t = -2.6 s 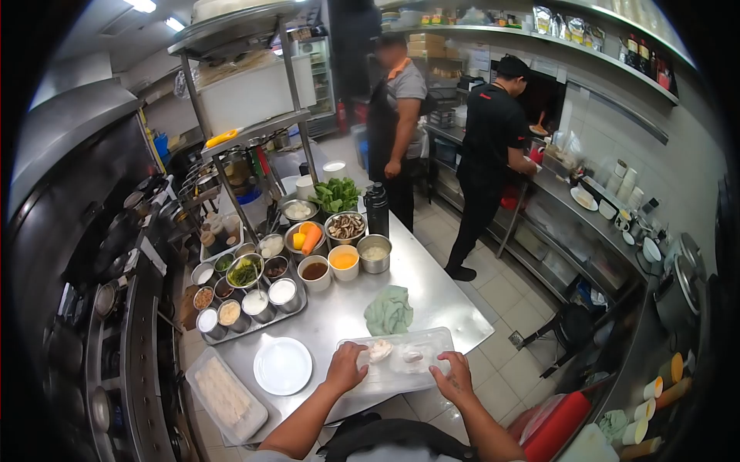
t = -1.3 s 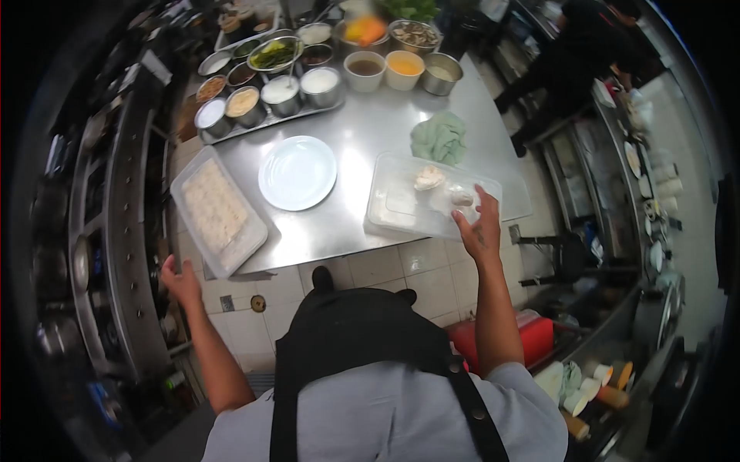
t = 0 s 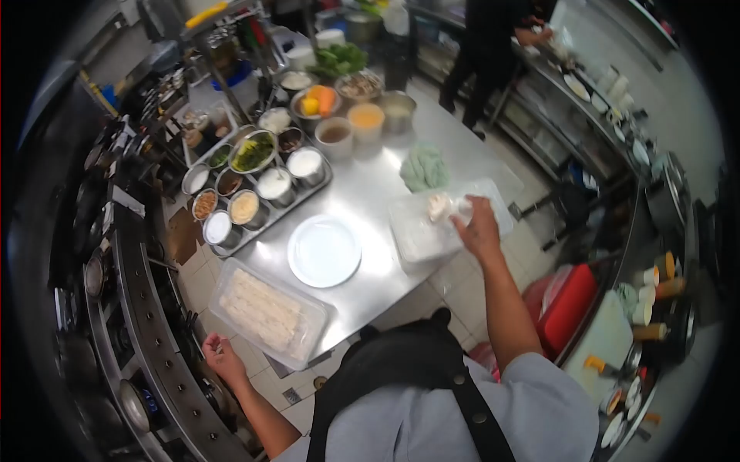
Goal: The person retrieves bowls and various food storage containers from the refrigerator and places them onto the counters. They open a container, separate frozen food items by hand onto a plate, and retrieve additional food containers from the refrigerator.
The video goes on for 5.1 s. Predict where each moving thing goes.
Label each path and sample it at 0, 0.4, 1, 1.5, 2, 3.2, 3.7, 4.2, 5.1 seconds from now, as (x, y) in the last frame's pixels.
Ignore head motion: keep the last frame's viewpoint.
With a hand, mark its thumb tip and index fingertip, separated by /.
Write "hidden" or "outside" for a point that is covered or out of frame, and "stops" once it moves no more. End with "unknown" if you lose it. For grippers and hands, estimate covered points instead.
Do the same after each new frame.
clear lidded container with a few food pieces: (449, 222) (453, 218) (461, 213) (457, 213) (425, 202) (364, 235) stops
left hand: (225, 335)/(219, 332) (378, 275)/(374, 261) (449, 264)/(439, 252) (410, 274)/(397, 274) (403, 265)/(384, 255) outside outside outside outside
right hand: (456, 217)/(469, 195) (468, 216)/(477, 197) (492, 198)/(488, 186) (500, 218)/(513, 191) (471, 232)/(478, 206) (292, 425)/(279, 410) (257, 418)/(257, 401) (218, 428)/(217, 417) outside

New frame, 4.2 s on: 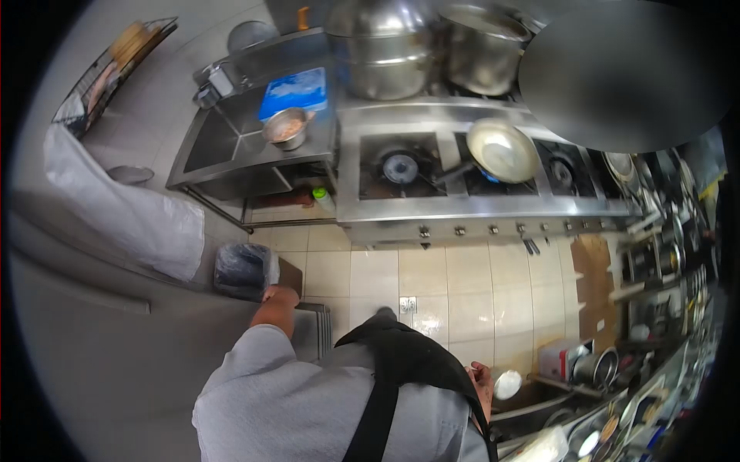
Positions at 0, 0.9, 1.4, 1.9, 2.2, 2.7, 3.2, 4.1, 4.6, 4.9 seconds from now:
gray refrigerator door: (110, 358) (155, 441) outside hidden hidden hidden outside outside outside outside
left hand: (288, 297)/(283, 296) (300, 292)/(294, 296) (358, 311)/(358, 328) (438, 410)/(417, 414) (459, 454)/(436, 460) outside outside outside outside outside
right hand: (467, 367)/(475, 362) (377, 166)/(369, 158) (321, 214)/(301, 216) (277, 427)/(250, 431) unknown

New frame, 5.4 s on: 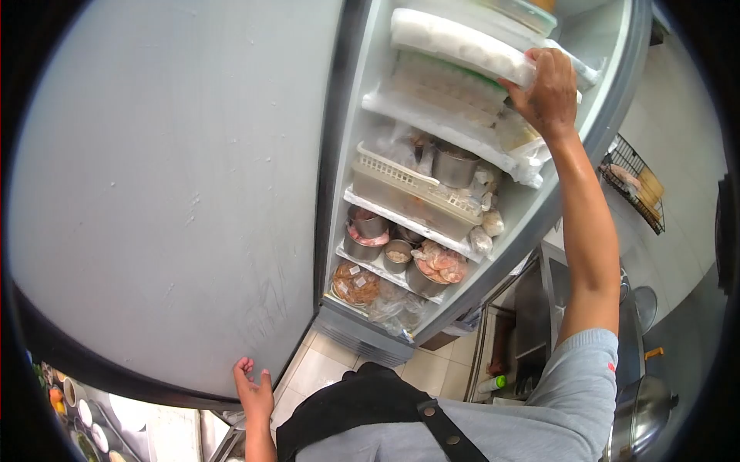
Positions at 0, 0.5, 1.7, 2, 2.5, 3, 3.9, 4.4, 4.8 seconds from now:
gray refrigerator door: (173, 196) (218, 414) (218, 414) (218, 414) (218, 414) (100, 206) (381, 307) (444, 214) (408, 203)
translucent dumpling box with label: (468, 49) (439, 294) outside outside outside hidden hidden (213, 341) (213, 251)
left hand: (264, 370)/(247, 357) (253, 329)/(322, 313) outside outside unknown
right hand: (509, 75)/(530, 51) (530, 350)/(545, 350) outside outside outside unknown

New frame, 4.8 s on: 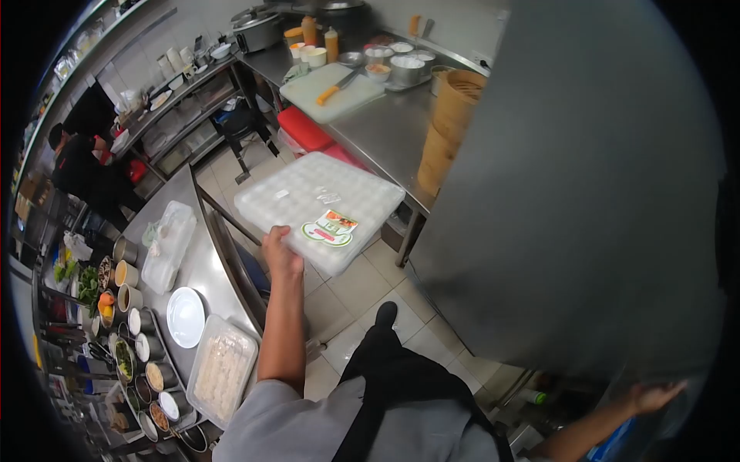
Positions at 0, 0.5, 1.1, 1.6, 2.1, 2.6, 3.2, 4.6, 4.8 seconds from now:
gray refrigerator door: (578, 208) (578, 208) (578, 208) (578, 208) (578, 208) (322, 65) (244, 40) outside outside
translucent dumpling box with label: (319, 208) (356, 149) (377, 128) stops
left hand: (286, 225)/(286, 215) (327, 161)/(324, 155) (349, 137)/(347, 137) (393, 241)/(393, 234) outside outside (169, 384)/(138, 357) (128, 293)/(123, 274) (129, 291)/(123, 272)
right hand: (675, 380)/(682, 368) (665, 331)/(670, 321) (663, 317)/(666, 302) (652, 374)/(657, 347) (591, 455)/(582, 439) outside unknown

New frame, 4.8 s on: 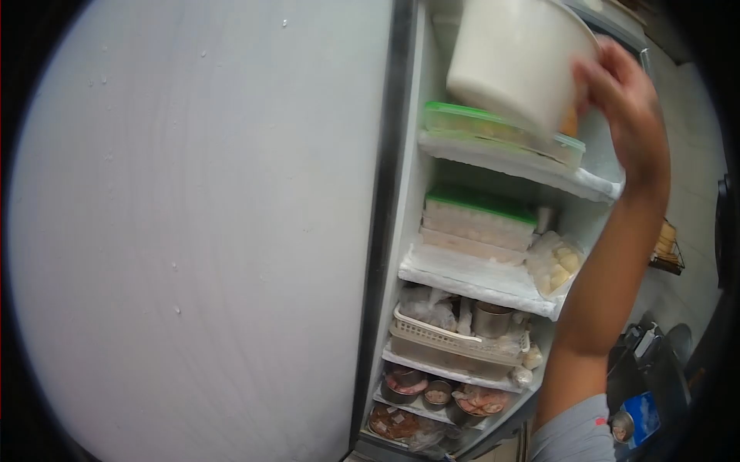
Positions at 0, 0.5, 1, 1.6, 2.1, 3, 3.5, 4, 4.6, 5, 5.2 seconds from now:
gray refrigerator door: (202, 231) (177, 295) (479, 303) (460, 321) (418, 258) (418, 258) (418, 258) (418, 258) (418, 258) hidden outside
white paper bowl of food: (518, 64) outside outside outside (282, 417) (302, 297) (307, 310) (307, 310) (307, 310) hidden hidden
right hand: (577, 69)/(576, 63) outside outside outside (289, 426)/(291, 418) (282, 303)/(289, 289) outside outside outside outside (598, 445)/(595, 448)

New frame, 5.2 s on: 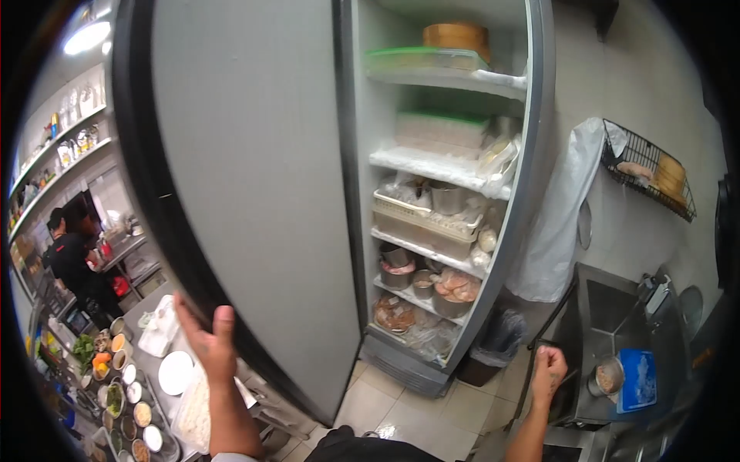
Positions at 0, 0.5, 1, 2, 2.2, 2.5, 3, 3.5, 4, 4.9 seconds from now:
gray refrigerator door: (249, 191) (235, 171) (260, 186) (263, 186) (274, 205) stops
dumpling box with dark green lid: (442, 127) (442, 127) (442, 127) (434, 129) (432, 126) (430, 128) (445, 129) (445, 129) (448, 128) (444, 102)
left hand: (222, 305)/(178, 286) (157, 269)/(146, 266) (150, 255)/(147, 259) (159, 249)/(151, 250) (198, 250)/(185, 249) (280, 261)/(278, 256) (386, 227)/(395, 226) (417, 145)/(426, 149) (418, 101)/(418, 112) (410, 83)/(414, 84)
right hand: (542, 346)/(541, 352) (465, 92)/(482, 79) (405, 116)/(408, 106) (446, 120)/(446, 118) (448, 120)/(449, 118) (443, 120)/(444, 116) (429, 301)/(438, 300) (472, 370)/(475, 372) (488, 246)/(491, 243) (459, 111)/(456, 94)

